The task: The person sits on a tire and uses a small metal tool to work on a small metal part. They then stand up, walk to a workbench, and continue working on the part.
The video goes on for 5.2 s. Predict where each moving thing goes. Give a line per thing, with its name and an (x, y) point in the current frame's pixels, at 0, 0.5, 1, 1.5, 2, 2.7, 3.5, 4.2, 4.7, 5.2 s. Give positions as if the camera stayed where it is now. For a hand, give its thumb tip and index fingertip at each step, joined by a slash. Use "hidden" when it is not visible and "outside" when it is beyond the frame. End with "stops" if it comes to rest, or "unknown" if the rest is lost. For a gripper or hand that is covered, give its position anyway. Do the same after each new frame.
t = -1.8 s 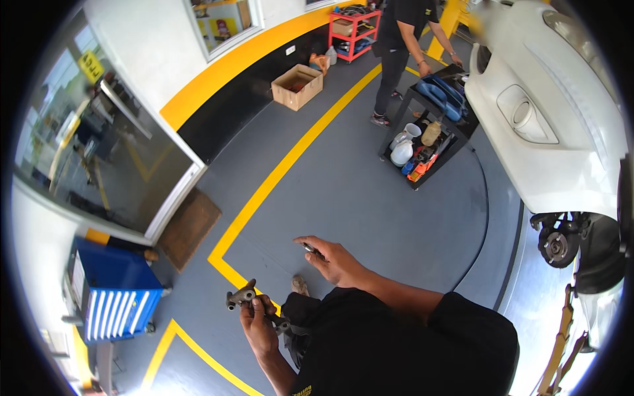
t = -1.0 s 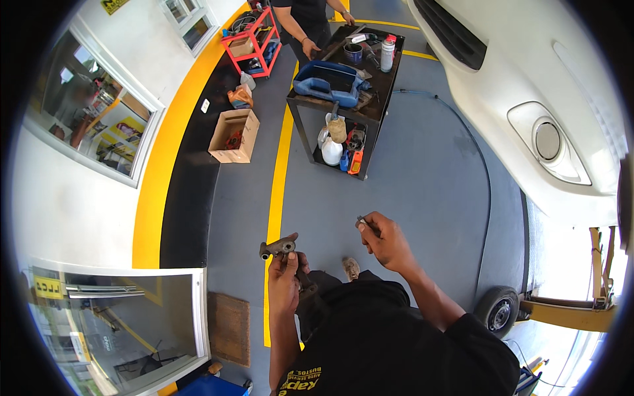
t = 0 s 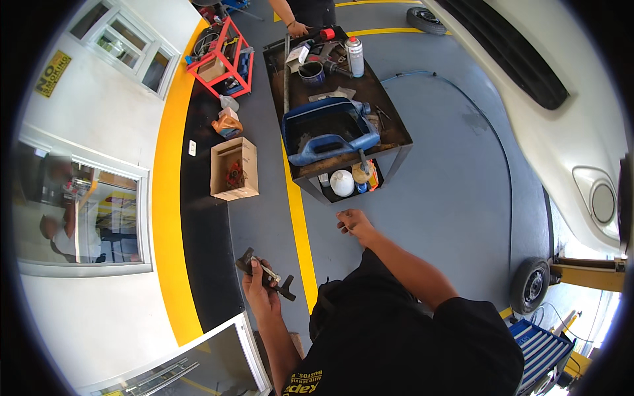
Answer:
metal brake caliper bracket: (266, 276) (253, 248) (210, 240) (237, 146) (266, 94) (316, 112) (295, 91) stops
silver caliper slide pin: (269, 273) (258, 242) (213, 234) (245, 144) (279, 87) (318, 86) (311, 81) (303, 59) (301, 53) (307, 43)
left hand: (254, 261)/(259, 261) (243, 231)/(247, 228) (203, 221)/(207, 219) (246, 133)/(250, 135) (276, 83)/(280, 87) (317, 108)/(316, 112) (303, 81)/(306, 90) (296, 55)/(300, 58) (294, 50)/(298, 52) (299, 41)/(303, 41)
right hand: (336, 212)/(337, 217) (318, 163)/(320, 169) (333, 163)/(332, 164) (279, 143)/(287, 142) (274, 94)/(280, 95) (312, 85)/(331, 84) (309, 80)/(325, 82) (320, 81)/(323, 85) (319, 90)/(322, 93) (305, 52)/(316, 41)

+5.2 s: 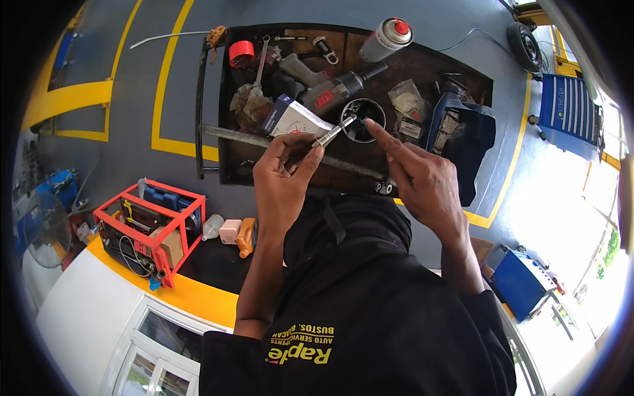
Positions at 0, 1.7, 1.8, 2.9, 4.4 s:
silver caliper slide pin: (335, 132) (445, 194) (448, 193) (461, 188) (265, 168)
left hand: (319, 150)/(311, 136) (422, 215)/(428, 198) (423, 215)/(429, 198) (440, 210)/(439, 187) (253, 194)/(252, 187)
right hand: (392, 159)/(372, 119) (453, 209)/(470, 178) (451, 212)/(467, 182) (464, 198)/(482, 175) (360, 128)/(358, 124)

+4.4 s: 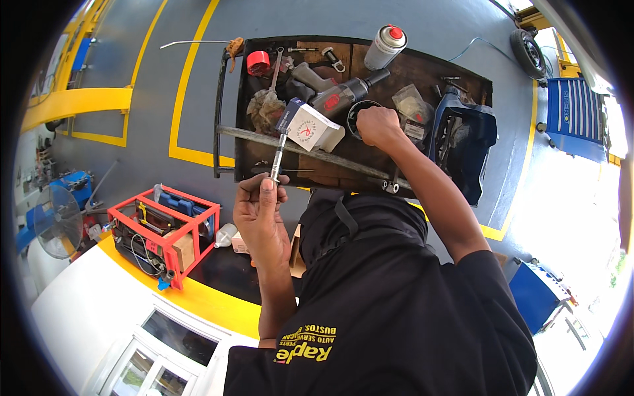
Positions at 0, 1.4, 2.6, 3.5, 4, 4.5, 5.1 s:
silver caliper slide pin: (278, 158) (373, 132) (425, 145) (440, 155) (448, 151) (473, 157) (448, 180)
left hand: (266, 182)/(266, 176) (356, 164)/(345, 152) (407, 185)/(400, 168) (414, 183)/(427, 176) (430, 174)/(419, 161) (458, 180)/(448, 172) (436, 202)/(430, 198)
right hand: (368, 133)/(367, 130) (419, 160)/(390, 128) (459, 161)/(450, 126) (457, 178)/(447, 150) (469, 184)/(460, 158) (472, 190)/(470, 166) (501, 166)/(509, 157)

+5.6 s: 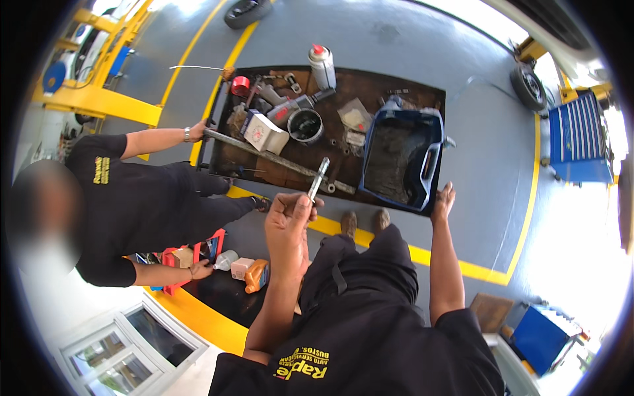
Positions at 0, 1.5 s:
silver caliper slide pin: (318, 180) (478, 225)
black rolling tool cart: (327, 135) (407, 190)
left hand: (305, 200)/(303, 199) (478, 237)/(472, 234)
right hand: (448, 184)/(448, 183) (480, 224)/(478, 207)

